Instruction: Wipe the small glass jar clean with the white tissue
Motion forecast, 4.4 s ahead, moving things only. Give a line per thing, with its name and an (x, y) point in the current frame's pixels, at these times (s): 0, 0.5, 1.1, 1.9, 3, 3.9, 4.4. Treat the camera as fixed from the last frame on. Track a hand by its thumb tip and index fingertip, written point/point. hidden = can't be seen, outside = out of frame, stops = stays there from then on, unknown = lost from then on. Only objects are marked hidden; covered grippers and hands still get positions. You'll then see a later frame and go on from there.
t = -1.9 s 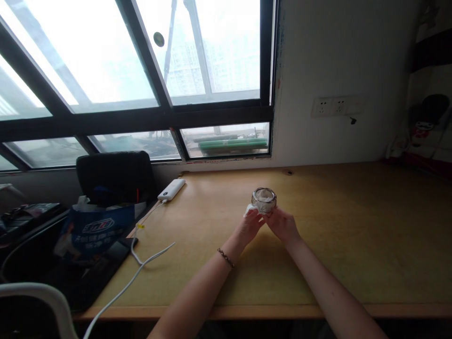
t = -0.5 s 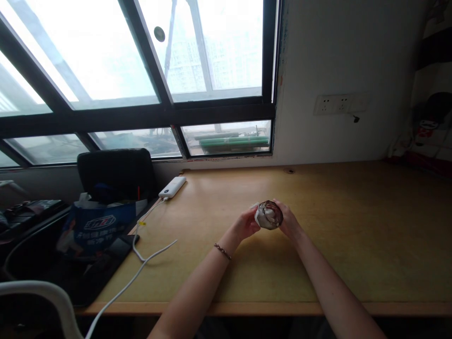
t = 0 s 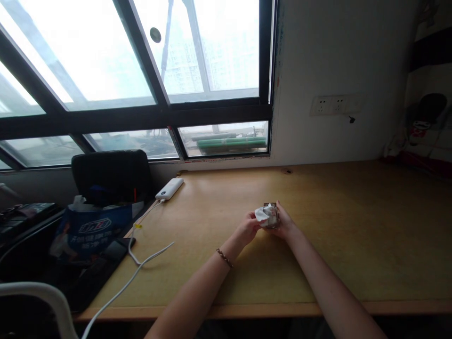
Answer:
small glass jar: (270, 216) (274, 219) (271, 213) (270, 220) hidden (265, 210) (271, 206)
white tissue: (263, 217) (265, 219) (265, 211) (257, 215) (279, 213) (258, 197) (259, 200)
left hand: (267, 220)/(268, 216) (266, 216)/(266, 220) (267, 217)/(267, 212) (260, 207)/(267, 212) (270, 224)/(281, 216) (254, 205)/(260, 204) (258, 207)/(263, 211)
right hand: (275, 201)/(265, 208) (275, 200)/(273, 213) (280, 198)/(268, 202) (273, 203)/(272, 210) unknown

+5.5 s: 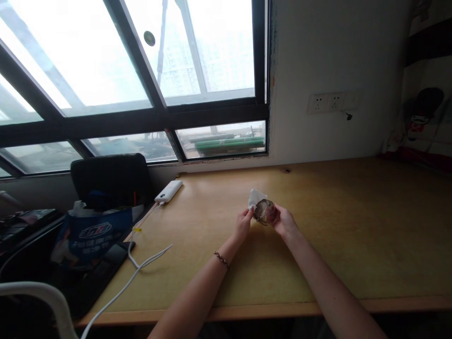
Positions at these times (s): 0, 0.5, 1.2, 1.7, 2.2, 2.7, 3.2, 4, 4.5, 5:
small glass jar: (266, 212) (274, 206) (266, 210) (275, 202) (263, 206) (261, 209) (261, 209) (264, 205) (273, 201) (266, 206)
white tissue: (256, 199) (264, 203) (259, 200) (270, 207) (273, 209) (249, 198) (252, 196) (249, 197) (276, 208) (273, 208)
left hand: (254, 207)/(259, 212) (264, 216)/(270, 211) (261, 214)/(266, 208) (266, 223)/(272, 210) (268, 226)/(274, 212) (247, 202)/(252, 210) (249, 204)/(256, 206) (251, 207)/(259, 210) (273, 227)/(278, 212) (272, 224)/(277, 211)
right hand: (273, 204)/(273, 204) (281, 202)/(280, 200) (271, 203)/(269, 203) (282, 200)/(281, 197) (273, 203)/(270, 203) (272, 204)/(271, 202) (272, 204)/(270, 201) (275, 203)/(273, 201) (283, 202)/(273, 207) unknown

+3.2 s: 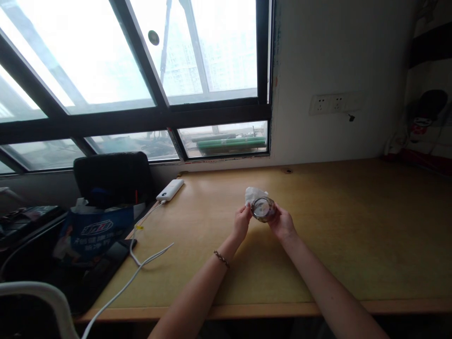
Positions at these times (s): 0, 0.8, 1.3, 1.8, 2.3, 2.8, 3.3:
small glass jar: (263, 209) (265, 205) (274, 201) (268, 206) (261, 212) (256, 207) (260, 214)
white tissue: (254, 196) (250, 197) (278, 209) (275, 208) (251, 198) (259, 206) (262, 213)
left hand: (250, 203)/(258, 206) (253, 207)/(261, 209) (275, 227)/(280, 212) (273, 224)/(279, 212) (249, 203)/(254, 210) (251, 205)/(257, 205) (255, 205)/(265, 209)
right hand: (274, 204)/(272, 201) (277, 203)/(274, 201) (285, 203)/(275, 207) unknown

